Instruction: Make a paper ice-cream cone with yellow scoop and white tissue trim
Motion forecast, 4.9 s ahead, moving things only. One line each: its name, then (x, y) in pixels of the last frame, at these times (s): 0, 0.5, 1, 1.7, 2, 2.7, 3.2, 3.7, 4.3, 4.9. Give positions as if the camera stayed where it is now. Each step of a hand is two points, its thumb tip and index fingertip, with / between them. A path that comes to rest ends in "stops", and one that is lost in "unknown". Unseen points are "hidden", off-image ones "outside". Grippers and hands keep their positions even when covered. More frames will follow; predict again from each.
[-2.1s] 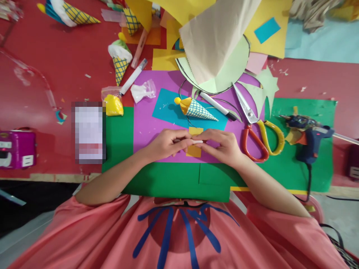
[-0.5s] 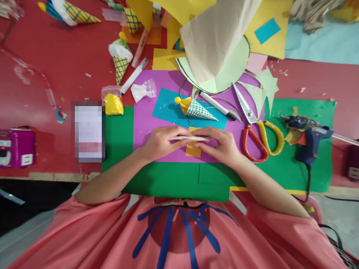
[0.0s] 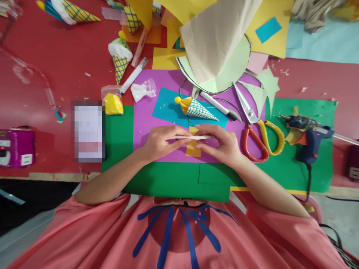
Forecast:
thin white rolled strip: (188, 137) (187, 137) (190, 139) (195, 140) (196, 139) (195, 140) (196, 139) (196, 135) (196, 138) (194, 136)
right hand: (195, 147)/(193, 131) (196, 147)/(193, 129) (196, 143)/(194, 137) (196, 144)/(194, 141) (198, 143)/(196, 137) (195, 144)/(194, 137) (198, 143)/(193, 139) (198, 141)/(196, 133) stops

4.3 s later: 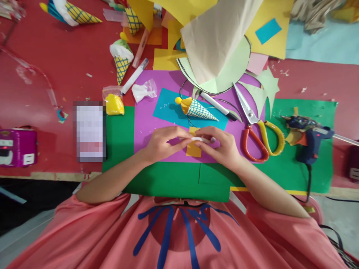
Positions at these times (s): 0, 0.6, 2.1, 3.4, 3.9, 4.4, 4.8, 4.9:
thin white rolled strip: (196, 138) (194, 136) (195, 138) (188, 138) stops
left hand: (191, 141)/(190, 138) (191, 138)/(190, 135) (191, 141)/(195, 137) (193, 143)/(199, 132) (192, 142)/(198, 133) (195, 143)/(196, 134) stops

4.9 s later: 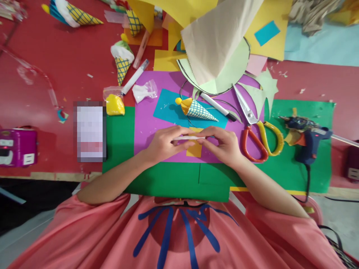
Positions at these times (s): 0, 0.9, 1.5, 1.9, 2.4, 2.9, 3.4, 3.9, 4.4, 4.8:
paper ice-cream cone with yellow scoop and checkered base: (196, 110) (196, 110) (200, 118) (201, 122) (198, 123) (199, 125) stops
thin white rolled strip: (188, 137) (179, 125) (180, 116) (189, 122) (188, 124) (191, 127) (190, 127) (188, 128) (189, 129) (192, 127)
left hand: (195, 143)/(193, 134) (186, 125)/(188, 122) (188, 114)/(185, 111) (191, 122)/(191, 119) (191, 124)/(196, 122) (194, 127)/(196, 124) (194, 127)/(198, 124) (194, 129)/(193, 125) (195, 131)/(196, 123) (193, 129)/(193, 125)
right hand: (197, 140)/(195, 139) (198, 125)/(200, 106) (190, 125)/(198, 113) (189, 128)/(195, 116) (189, 130)/(193, 116) (197, 121)/(194, 117) (200, 121)/(194, 117) (196, 124)/(191, 117) (195, 126)/(192, 117) (199, 123)/(193, 118)

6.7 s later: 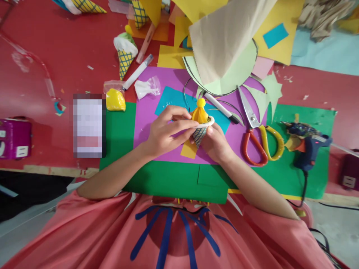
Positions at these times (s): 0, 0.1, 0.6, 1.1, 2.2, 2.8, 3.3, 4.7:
right hand: (207, 123)/(195, 122) (204, 124)/(195, 123) (209, 124)/(196, 122) (206, 121)/(194, 126) (207, 123)/(191, 134) (208, 123)/(190, 133) (209, 122)/(189, 132) (204, 122)/(193, 134)

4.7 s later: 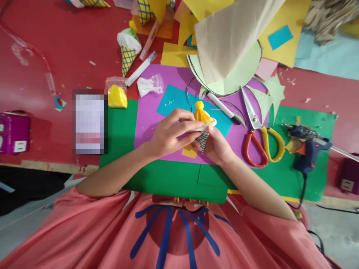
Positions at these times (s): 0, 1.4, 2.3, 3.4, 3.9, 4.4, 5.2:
paper ice-cream cone with yellow scoop and checkered base: (204, 128) (203, 129) (204, 129) (207, 129) (200, 128) (199, 130) (197, 130)
right hand: (208, 122)/(196, 133) (214, 120)/(194, 126) (220, 115)/(191, 125) (224, 115)/(196, 134) (210, 119)/(194, 119) (203, 124)/(194, 123) (204, 122)/(193, 123)

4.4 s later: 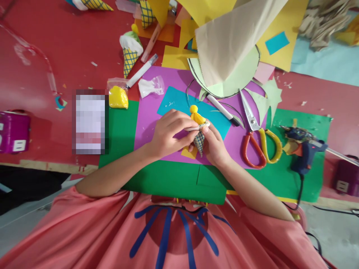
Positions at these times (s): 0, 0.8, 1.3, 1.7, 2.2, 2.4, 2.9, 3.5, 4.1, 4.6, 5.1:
paper ice-cream cone with yellow scoop and checkered base: (199, 131) (196, 131) (198, 128) (199, 127) (199, 128) (199, 128) (199, 129) (200, 129) (202, 124) (202, 125) (200, 126)
right hand: (203, 125)/(194, 124) (203, 123)/(193, 124) (203, 129)/(199, 118) (205, 130)/(201, 117) (206, 127)/(201, 118) (205, 128)/(199, 117) (213, 125)/(197, 117) (210, 128)/(195, 118) (196, 134)/(203, 111) (201, 132)/(204, 114) (200, 131)/(202, 117)

